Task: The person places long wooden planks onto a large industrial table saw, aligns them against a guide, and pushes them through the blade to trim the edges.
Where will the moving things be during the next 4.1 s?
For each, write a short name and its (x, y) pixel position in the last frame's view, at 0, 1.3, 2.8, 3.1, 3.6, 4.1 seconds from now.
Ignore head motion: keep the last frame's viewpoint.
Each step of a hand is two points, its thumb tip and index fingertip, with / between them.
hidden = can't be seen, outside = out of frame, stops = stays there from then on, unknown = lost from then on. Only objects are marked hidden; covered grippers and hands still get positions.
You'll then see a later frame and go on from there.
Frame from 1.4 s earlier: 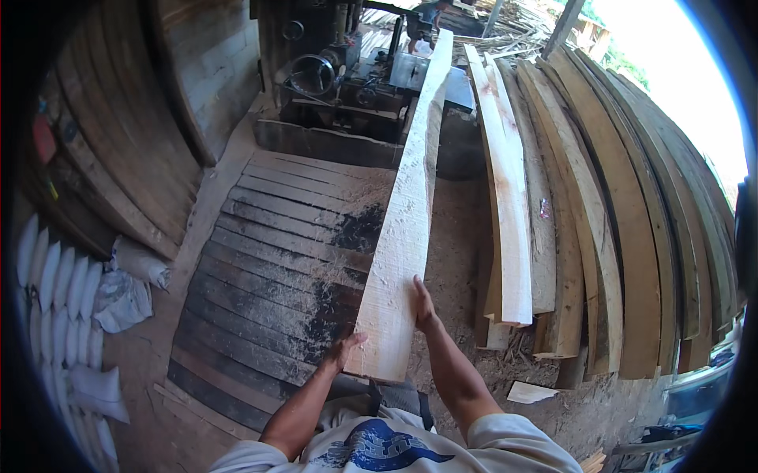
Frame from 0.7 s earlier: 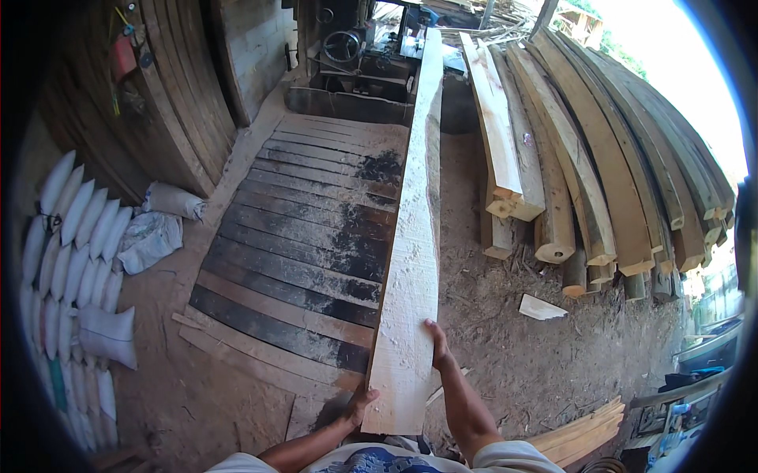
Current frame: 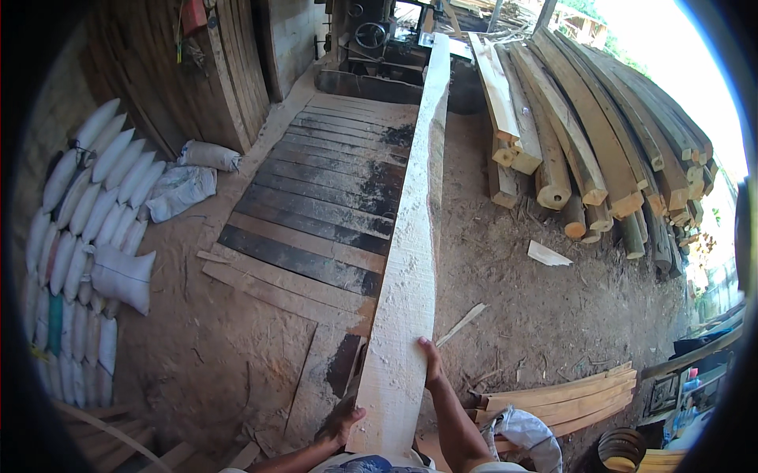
long pale wooden plank with bark edge: (412, 242) (426, 155) (438, 84) (441, 74) (440, 64) (441, 58)
left hand: (360, 413)/(365, 400) (391, 279)/(386, 272) (428, 108)/(422, 116) (433, 97)/(428, 105) (434, 74)/(430, 83) (437, 65)/(432, 71)
right hand: (421, 344)/(406, 343) (437, 218)/(425, 230) (448, 98)/(440, 110) (451, 88)/(444, 99) (450, 72)/(442, 82) (451, 65)/(445, 73)

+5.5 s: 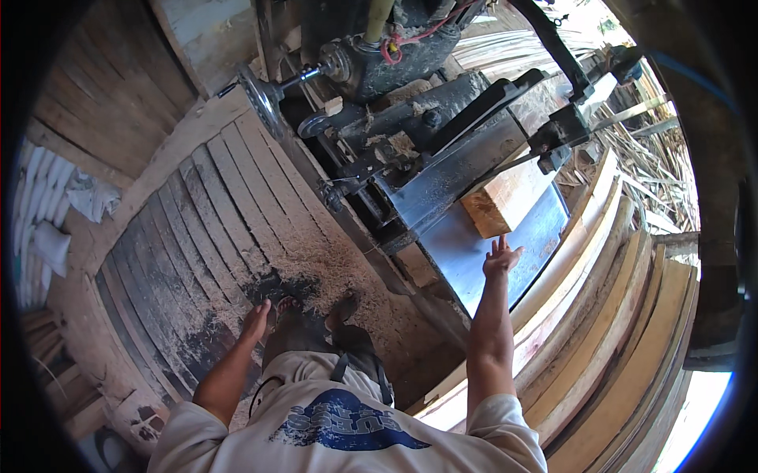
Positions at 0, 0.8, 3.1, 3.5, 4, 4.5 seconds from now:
long pale wooden plank with bark edge: (539, 160) (539, 160) (539, 160) (539, 160) (294, 434) (283, 417)
yellow measuring tape strip: hidden hidden (251, 413) outside outside outside
left hand: (268, 302)/(267, 310) (322, 248)/(323, 243) outside (291, 387)/(299, 394) (302, 413)/(312, 417) (299, 419)/(307, 417)
right hand: (525, 248)/(505, 237) (407, 382)/(395, 361) outside outside outside outside

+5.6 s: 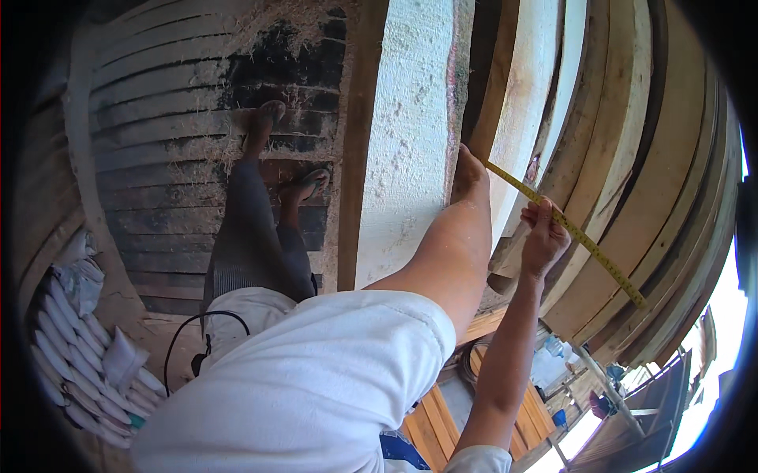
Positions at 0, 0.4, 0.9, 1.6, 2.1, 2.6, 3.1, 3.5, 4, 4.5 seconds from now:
long pale wooden plank with bark edge: (409, 130) (421, 137) outside stops
yellow measuring tape strip: (566, 225) (578, 220) (584, 243) hidden hidden hidden hidden hidden hidden hidden
left hand: (459, 148)/(456, 160) (476, 163)/(473, 168) (497, 137)/(481, 144) unknown
right hand: (549, 204)/(542, 200) (572, 209)/(563, 208) (559, 213)/(553, 210) unknown

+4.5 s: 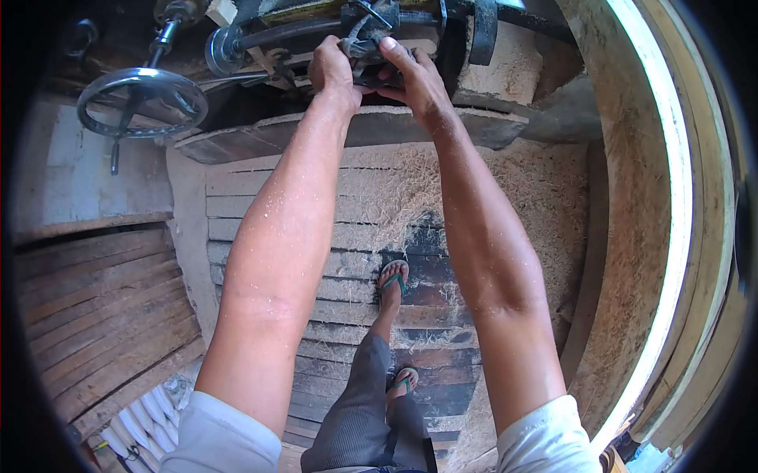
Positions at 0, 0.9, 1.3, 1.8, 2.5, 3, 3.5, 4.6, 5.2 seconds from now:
long pale wooden plank with bark edge: (649, 177) (649, 177) (649, 177) (594, 238) (502, 422) outside outside outside outside
small metal adjustment handwheel: (370, 59) (391, 60) (381, 67) stops
left hand: (340, 39)/(352, 45) (378, 27)/(353, 16) (369, 26)/(370, 12) (397, 341)/(383, 334) outside outside outside outside outside
right hand: (391, 42)/(386, 56) (373, 58)/(409, 68) (419, 58)/(412, 68) (583, 444)/(581, 430) outside/(471, 472) outside outside outside outside

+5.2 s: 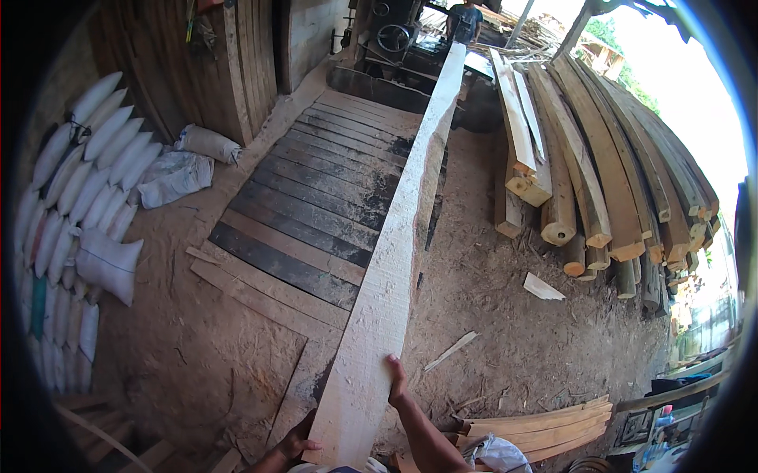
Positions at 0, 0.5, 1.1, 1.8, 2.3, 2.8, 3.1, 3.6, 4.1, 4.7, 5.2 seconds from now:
long pale wooden plank with bark edge: (394, 248) (410, 198) (429, 139) (442, 93) (450, 71) (451, 58) (454, 49) (457, 44) (460, 53) stops
left hand: (318, 448)/(321, 414) (340, 395)/(341, 358) (377, 286)/(373, 265) (414, 172)/(407, 172) (430, 123)/(424, 127) (439, 97)/(432, 102) (445, 79)/(440, 84) (450, 61)/(447, 68) (441, 74)/(439, 82) (437, 85)/(434, 91) (438, 83)/(430, 94)
right hand: (390, 357)/(380, 355) (409, 299)/(397, 304) (430, 222)/(417, 233) (447, 145)/(435, 157) (453, 112)/(444, 121) (458, 88)/(450, 95) (465, 84)/(456, 89) (470, 75)/(463, 80) (475, 73)/(471, 77) (480, 126)/(473, 130) (480, 126)/(478, 130)

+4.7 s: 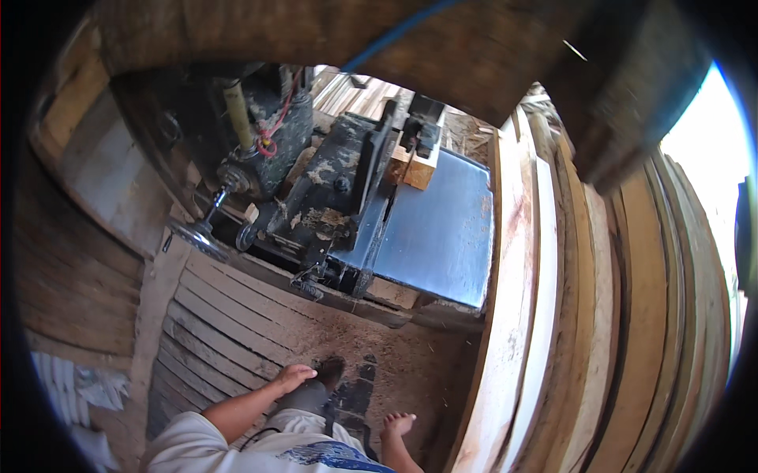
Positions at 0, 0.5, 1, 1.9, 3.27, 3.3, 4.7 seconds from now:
long pale wooden plank with bark edge: (419, 160) (419, 160) (379, 384) (379, 450) (388, 464) (390, 455) (409, 302)
left hand: (313, 374)/(312, 375) (312, 381)/(306, 378) (329, 449)/(335, 436) outside (292, 471)/(283, 465) (291, 462)/(283, 457) (295, 281)/(313, 281)
right hand: (415, 413)/(402, 409) (401, 450)/(399, 446) outside/(366, 464) outside outside outside (371, 286)/(365, 289)

